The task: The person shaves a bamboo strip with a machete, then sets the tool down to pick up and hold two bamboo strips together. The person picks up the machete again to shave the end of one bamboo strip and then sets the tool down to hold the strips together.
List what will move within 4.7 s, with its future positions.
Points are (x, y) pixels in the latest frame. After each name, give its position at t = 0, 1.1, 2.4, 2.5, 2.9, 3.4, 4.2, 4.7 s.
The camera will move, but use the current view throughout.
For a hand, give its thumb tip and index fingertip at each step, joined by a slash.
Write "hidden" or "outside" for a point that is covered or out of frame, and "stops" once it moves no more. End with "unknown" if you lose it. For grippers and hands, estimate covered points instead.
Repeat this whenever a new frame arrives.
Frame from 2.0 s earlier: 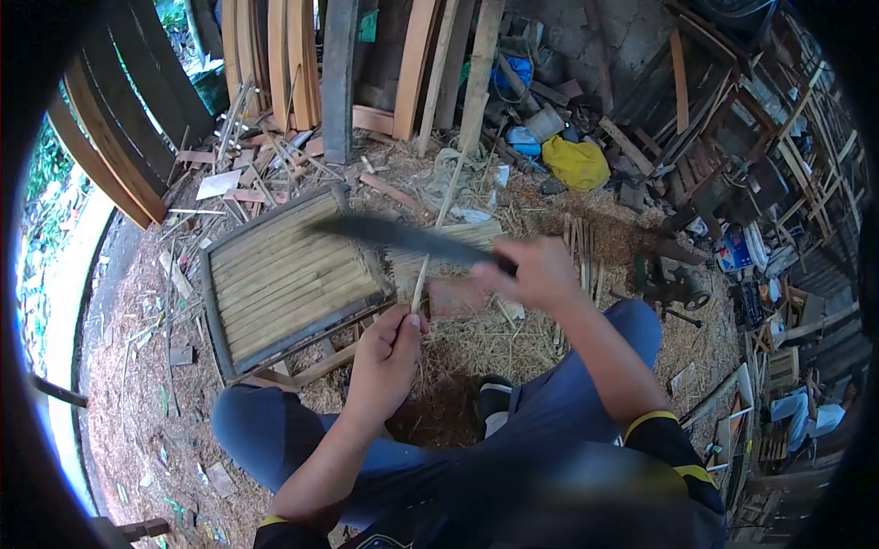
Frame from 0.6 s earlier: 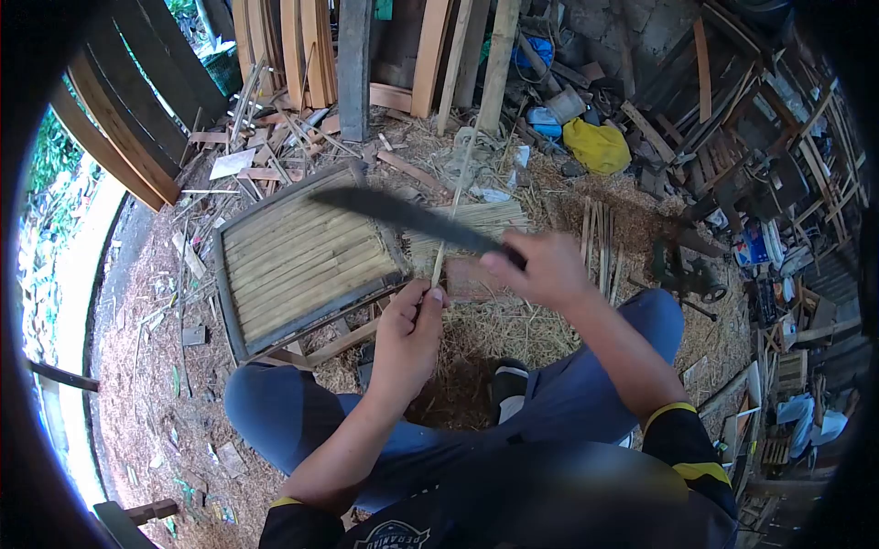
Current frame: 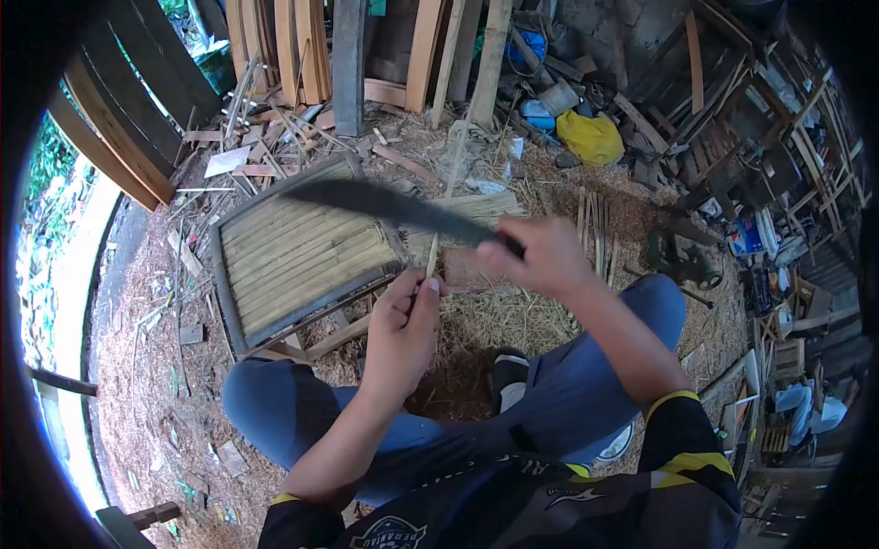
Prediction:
machete with black handle: (412, 211) (406, 200) (449, 160) (428, 230) (550, 124) (546, 138) (441, 197) (428, 243)
thin bamboo strip: (442, 220) (434, 217) (462, 202) (474, 201) (499, 196) (517, 232) (471, 227) (465, 227)
left hand: (432, 283)/(444, 295) (429, 291)/(438, 295) (443, 279)/(459, 289) (452, 281)/(467, 289) (467, 287)/(481, 305) (488, 288)/(508, 310) (467, 263)/(476, 277) (454, 269)/(465, 285)
right hand: (481, 254)/(508, 241) (468, 258)/(503, 243) (498, 224)/(519, 220) (499, 241)/(522, 229) (542, 165)/(529, 191) (523, 186)/(524, 197) (494, 232)/(517, 222) (488, 260)/(516, 248)

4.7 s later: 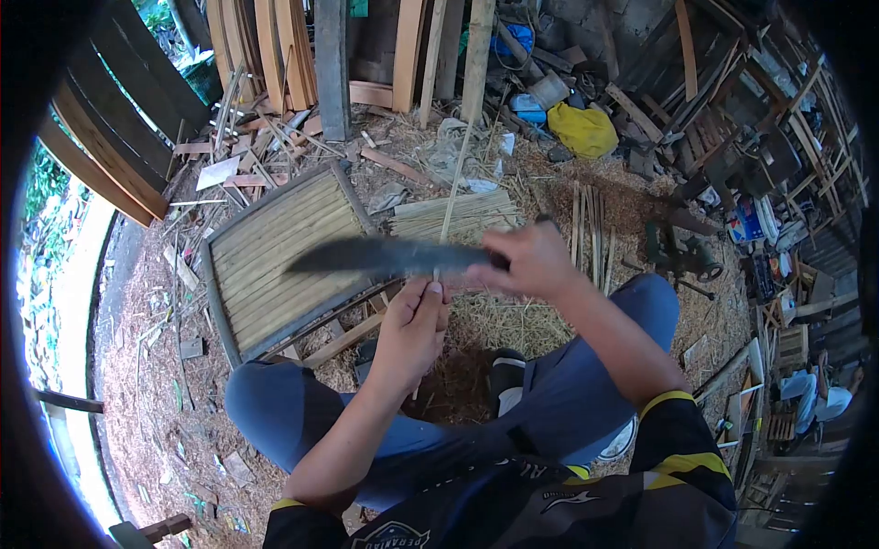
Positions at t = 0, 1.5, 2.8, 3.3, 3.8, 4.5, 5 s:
machete with black handle: (409, 257) (427, 248) (481, 157) (429, 201) (413, 268) (433, 254) (468, 152)
thin bamboo strip: (444, 240) (438, 255) (443, 258) (441, 261) (440, 255) (452, 259) (444, 265)
left hand: (435, 284)/(447, 301) (427, 300)/(435, 321) (433, 308)/(440, 325) (432, 303)/(438, 322) (429, 298)/(435, 320) (436, 306)/(440, 330) (430, 311)/(433, 335)
right hand: (472, 272)/(501, 257) (490, 245)/(511, 235) (512, 195)/(527, 201) (478, 242)/(498, 234) (472, 277)/(489, 259) (491, 257)/(506, 241) (505, 204)/(519, 210)

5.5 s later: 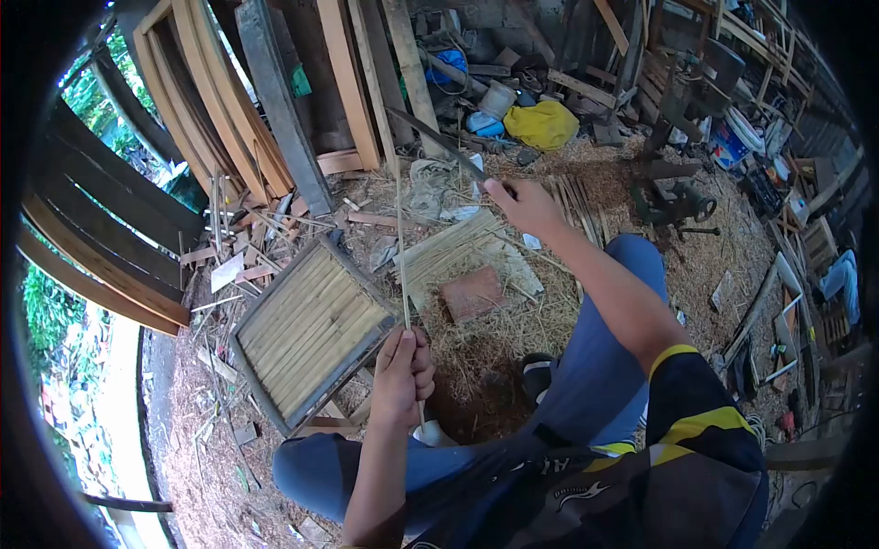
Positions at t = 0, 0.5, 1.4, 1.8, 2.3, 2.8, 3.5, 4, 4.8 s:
machete with black handle: (453, 152) (414, 203) (488, 142) (490, 154) (496, 151) (473, 174) (400, 300) (406, 291) (451, 160)
thin bamboo strip: (405, 295) (415, 308) (413, 306) (455, 294) (476, 290) (454, 283) (410, 279) (415, 283) (428, 283)
left hand: (409, 331)/(420, 343) (421, 340)/(431, 349) (418, 345)/(430, 353) (457, 350)/(465, 360) (475, 344)/(484, 354) (459, 323)/(469, 332) (415, 314)/(431, 327) (418, 324)/(432, 339) (427, 328)/(443, 338)
right hand: (487, 185)/(502, 206) (456, 238)/(482, 231) (504, 160)/(507, 201) (467, 192)/(472, 207) (475, 197)/(488, 203) (484, 199)/(488, 220) (445, 308)/(466, 274) (449, 298)/(473, 271) (488, 199)/(503, 208)

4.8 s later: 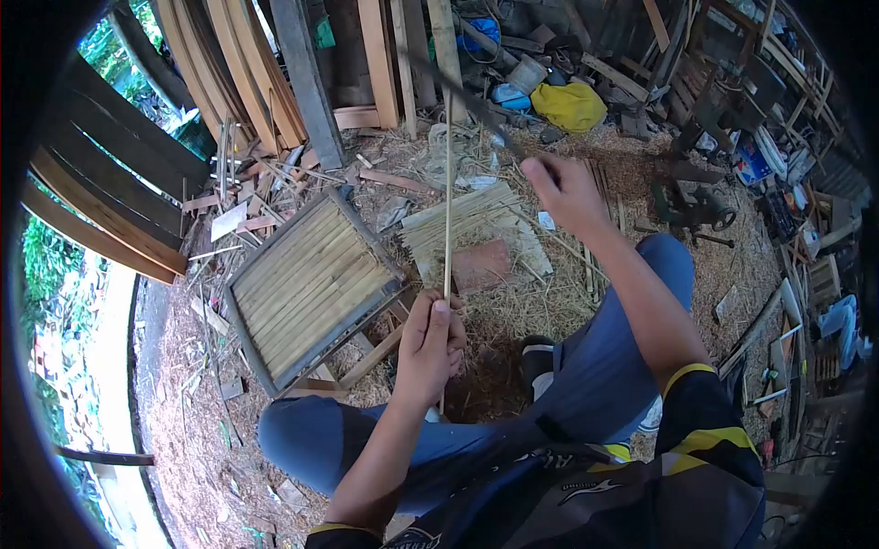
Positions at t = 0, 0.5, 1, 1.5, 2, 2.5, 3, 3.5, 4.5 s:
machete with black handle: (488, 121) (407, 254) (418, 216) (517, 166) (488, 283) (483, 270) (474, 266) (482, 269) (482, 269)
thin bamboo strip: (448, 250) (437, 252) (440, 267) (400, 276) (369, 270) (331, 269) (329, 273) (362, 250) (468, 112)
left hand: (441, 299)/(457, 311) (434, 300)/(449, 319) (435, 305)/(448, 328) (401, 292)/(416, 304) (359, 272)/(372, 263) (338, 272)/(350, 263) (332, 274)/(345, 267) (352, 256)/(365, 250) (478, 229)/(484, 232)
right hand: (522, 167)/(534, 181) (471, 268)/(496, 235) (475, 228)/(497, 213) (520, 172)/(533, 201) (516, 295)/(523, 280) (512, 283)/(514, 271) (503, 266)/(497, 252) (481, 248)/(481, 240) (557, 144)/(555, 146)

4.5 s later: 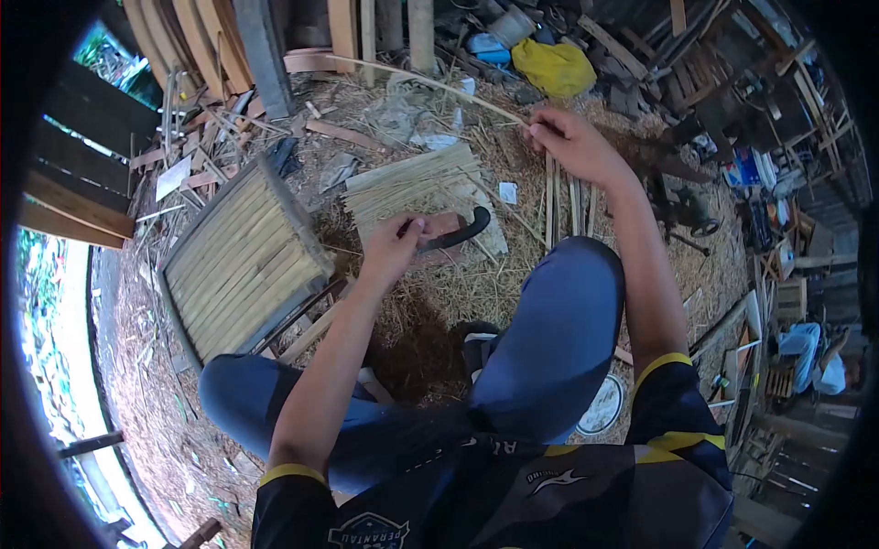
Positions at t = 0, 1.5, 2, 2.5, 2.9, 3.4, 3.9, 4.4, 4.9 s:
thin bamboo strip: (419, 77) (530, 178) (539, 83) outside outside outside (417, 67) (368, 138) (342, 91)
thin bamboo strip: hidden hidden (574, 155) (422, 21) (334, 97) (339, 181) (312, 187) (256, 134) (268, 129)
left hand: (419, 223)/(426, 223) (449, 213)/(453, 214) (399, 189)/(403, 185) (342, 216)/(360, 201) (361, 245)/(393, 227) (340, 222)/(364, 200) (317, 207)/(326, 189) (281, 223)/(299, 199) (306, 236)/(319, 209)
right hand: (532, 132)/(529, 133) (557, 224)/(564, 226) (575, 143)/(573, 154) outside (336, 41)/(350, 64) (462, 65)/(447, 69) (426, 114)/(428, 116) (372, 164)/(368, 154) (362, 168)/(357, 161)

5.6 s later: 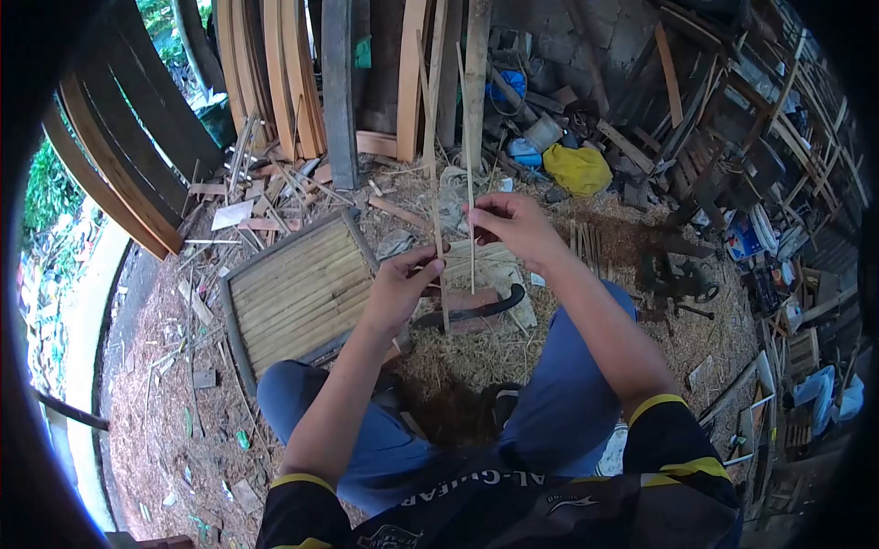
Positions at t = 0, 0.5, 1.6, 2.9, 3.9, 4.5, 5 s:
thin bamboo strip: (468, 165) (454, 182) (444, 208) (420, 206) (418, 281) (484, 197) (549, 182)
thin bamboo strip: (434, 185) (427, 193) (422, 193) (393, 259) (383, 252) (363, 237) (429, 209)
left hand: (440, 262)/(445, 250) (435, 254)/(441, 243) (433, 254)/(439, 243) (376, 223)/(380, 224) (362, 221)/(366, 223) (328, 221)/(333, 221) (318, 232)/(323, 227)
right hand: (473, 214)/(466, 212) (458, 223)/(454, 221) (448, 242)/(444, 238) (452, 273)/(450, 267) (443, 313)/(442, 306) (483, 234)/(483, 235) (519, 203)/(521, 203)

